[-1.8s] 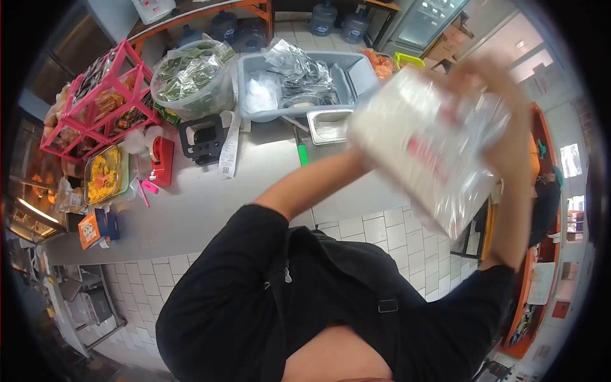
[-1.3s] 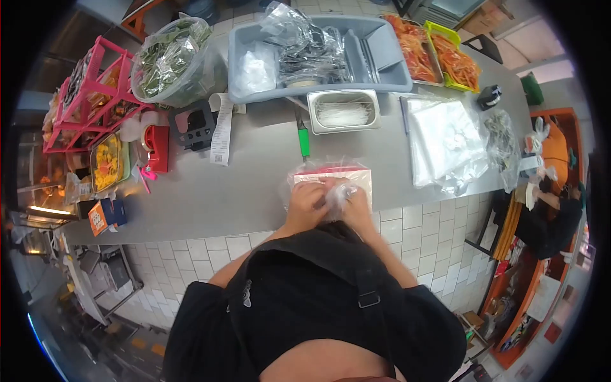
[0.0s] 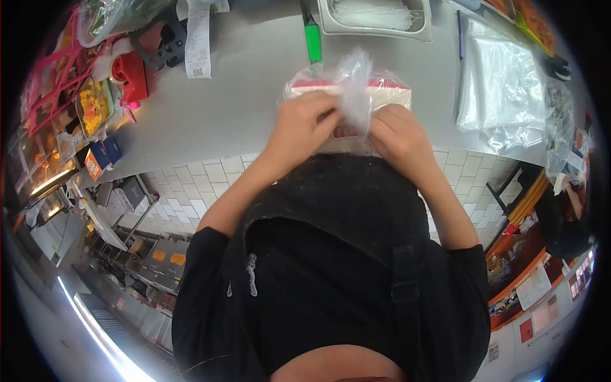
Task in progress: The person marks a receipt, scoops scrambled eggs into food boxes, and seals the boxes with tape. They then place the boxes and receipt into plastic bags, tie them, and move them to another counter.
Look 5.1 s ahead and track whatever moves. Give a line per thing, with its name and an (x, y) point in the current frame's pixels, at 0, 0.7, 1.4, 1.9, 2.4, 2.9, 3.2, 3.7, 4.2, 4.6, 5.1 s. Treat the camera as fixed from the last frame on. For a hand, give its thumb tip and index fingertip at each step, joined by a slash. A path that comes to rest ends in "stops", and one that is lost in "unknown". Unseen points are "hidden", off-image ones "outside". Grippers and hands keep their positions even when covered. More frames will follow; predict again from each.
white and red food box in a clear plastic bag: (347, 107) (352, 113) (353, 115) (348, 106) (341, 110) (414, 101) (420, 99) stops
long white paper receipt: (198, 40) (198, 40) (198, 40) (198, 40) (198, 40) (198, 40) (182, 14) (167, 148) (104, 166) (138, 158) (131, 146)
left hand: (340, 115)/(341, 103) (346, 103)/(336, 100) unknown
right hand: (368, 127)/(360, 121) (351, 125)/(357, 122) (353, 126)/(357, 122) (345, 123)/(353, 121) (343, 133)/(353, 115) (452, 119)/(448, 108) (441, 97)/(453, 73) (182, 151)/(186, 146) (129, 108)/(124, 95) (138, 99)/(132, 89) (166, 143)/(177, 142)

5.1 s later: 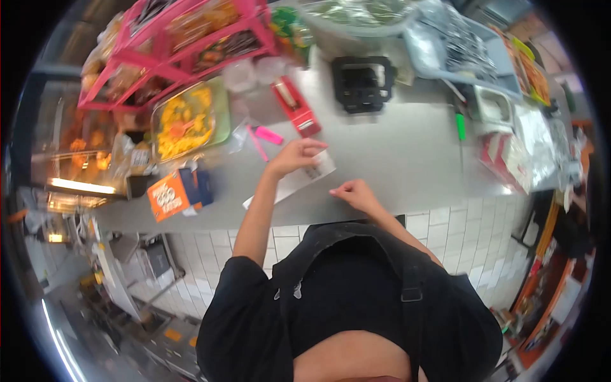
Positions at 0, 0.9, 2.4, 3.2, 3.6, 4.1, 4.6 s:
white and red food box in a clear plastic bag: (505, 160) (505, 160) (505, 160) (505, 161) (508, 164) (555, 213) (570, 142)
long white paper receipt: (294, 179) (510, 161) (479, 183) (483, 171) (491, 190) (548, 243) (579, 150)
left hand: (318, 158)/(324, 145) (521, 146)/(517, 142) (329, 139)/(329, 141) (507, 147)/(503, 139) (507, 163)/(499, 159) (513, 174)/(517, 162) (513, 171)/(514, 163)
right hand: (331, 190)/(339, 194) (510, 184)/(506, 185) (358, 177)/(354, 173) (506, 184)/(511, 188) (522, 166)/(524, 162) (577, 221)/(572, 215) (573, 143)/(574, 146)

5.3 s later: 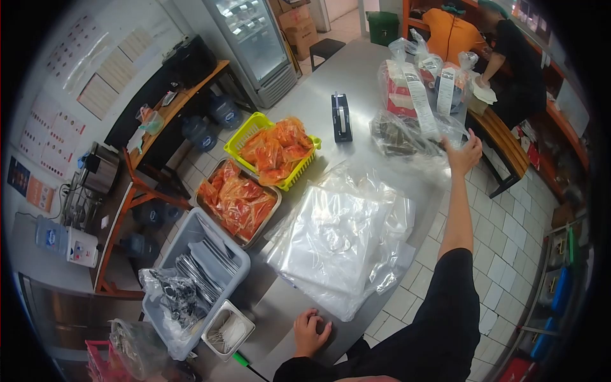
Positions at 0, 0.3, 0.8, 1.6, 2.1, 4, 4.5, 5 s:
clear plastic bag of dark sachets: (403, 137) (395, 141) (381, 144) (321, 91) (295, 103) hidden (270, 131) (270, 131)
clear plastic carrier bag: hidden hidden hidden hidden hidden hidden (320, 283) (322, 269)
left hand: (329, 323)/(320, 320) (329, 322)/(321, 320) (326, 321)/(317, 320) (324, 323)/(315, 322) (319, 324)/(312, 325) outside unknown
right hand: (446, 137)/(470, 129) (430, 167)/(431, 171) (392, 166)/(408, 158) (339, 34)/(335, 28) (305, 102)/(309, 94) outside unknown

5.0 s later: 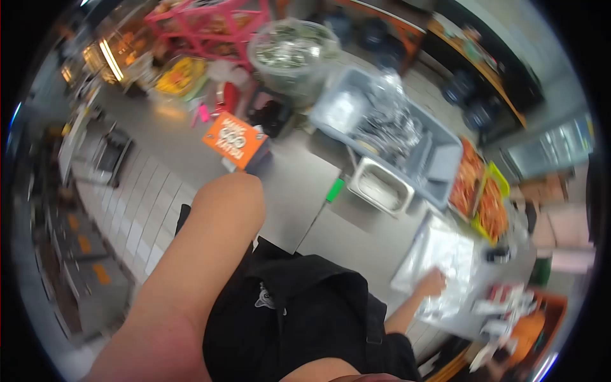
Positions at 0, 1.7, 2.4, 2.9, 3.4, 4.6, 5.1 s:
orange and blue Mang Katsu box: (258, 159) (258, 159) (258, 159) (258, 159) (258, 159) (299, 212) (291, 222)
clear plastic carrier bag: (441, 267) (305, 237) (199, 214) (257, 236) (291, 230) (305, 239) (283, 229)
white paper receipt: (229, 164) (229, 164) (229, 164) (229, 164) (229, 164) (276, 182) (229, 197)
right hand: (436, 268)/(437, 271) (391, 266)/(406, 263) (227, 242)/(234, 227) (293, 262)/(320, 245) (318, 252)/(325, 244) (265, 216)/(304, 199) (292, 241)/(285, 206)

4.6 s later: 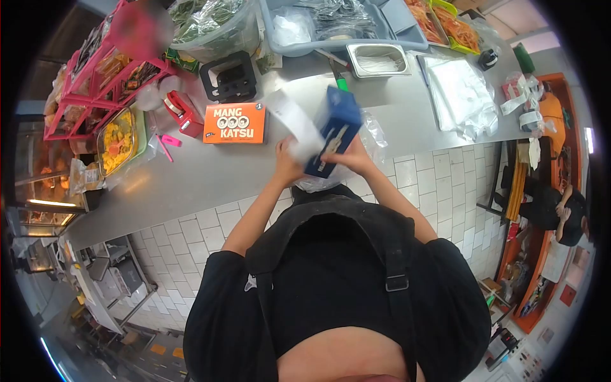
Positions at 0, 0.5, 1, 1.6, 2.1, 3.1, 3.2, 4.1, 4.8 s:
orange and blue Mang Katsu box: (234, 124) (234, 124) (234, 124) (223, 124) (322, 143) (350, 135) stops
orange and blue Mang Katsu box: (334, 132) (334, 147) (344, 142) (344, 142) hidden hidden hidden hidden hidden
clear plastic carrier bag: (358, 148) (339, 153) (342, 146) (333, 146) (338, 143) stops
white paper receipt: (294, 124) (271, 171) (276, 168) (282, 75) (282, 75) (295, 75) (305, 76) (215, 87) (246, 94)
small clear plastic packet: hidden hidden hidden hidden hidden outside outside (288, 26) (335, 12)
left hand: (313, 168)/(308, 140) (310, 169)/(300, 129) (295, 167)/(291, 142) (302, 150)/(300, 131) (298, 149)/(293, 116) (298, 75)/(292, 69) (316, 91)/(315, 83) (238, 66)/(244, 59) (254, 87)/(255, 88)
right hand: (326, 150)/(342, 108) (353, 157)/(327, 131) (283, 155)/(278, 151) (235, 135)/(220, 105) (335, 163)/(330, 117) (384, 82)/(382, 47) (346, 75)/(337, 46) (289, 24)/(288, 32) (351, 2)/(335, 3)

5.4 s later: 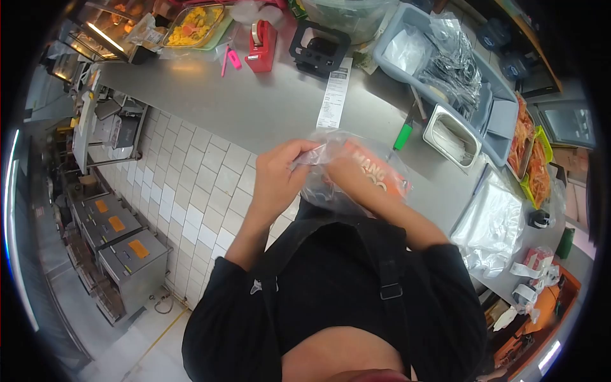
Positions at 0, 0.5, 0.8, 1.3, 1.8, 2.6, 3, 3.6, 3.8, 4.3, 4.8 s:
orange and blue Mang Katsu box: (372, 174) (372, 174) (374, 182) (394, 205) hidden (423, 243) (414, 202) (427, 192) stops
orange and blue Mang Katsu box: hidden hidden hidden (380, 227) (570, 237) (398, 222) hidden hidden hidden hidden hidden
clear plastic carrier bag: (351, 174) (361, 190) (366, 189) (394, 201) hidden (430, 238) (419, 198) (434, 194) (433, 192) stops
thin white zip tie: hidden hidden hidden hidden hidden hidden hidden (463, 137) (472, 143) (482, 167) (441, 195)
left hand: (307, 158)/(311, 147) (295, 166)/(304, 147) (355, 191)/(362, 177) (334, 176)/(365, 168) (522, 254)/(539, 249) (420, 214)/(426, 202) (419, 206)/(420, 197) (429, 196)/(438, 190) (427, 196)/(437, 185) (418, 194)/(433, 184) (430, 193)/(432, 185)
right hand: (332, 171)/(329, 166) (424, 257)/(447, 213) (372, 207)/(378, 182) (440, 229)/(442, 223) unknown

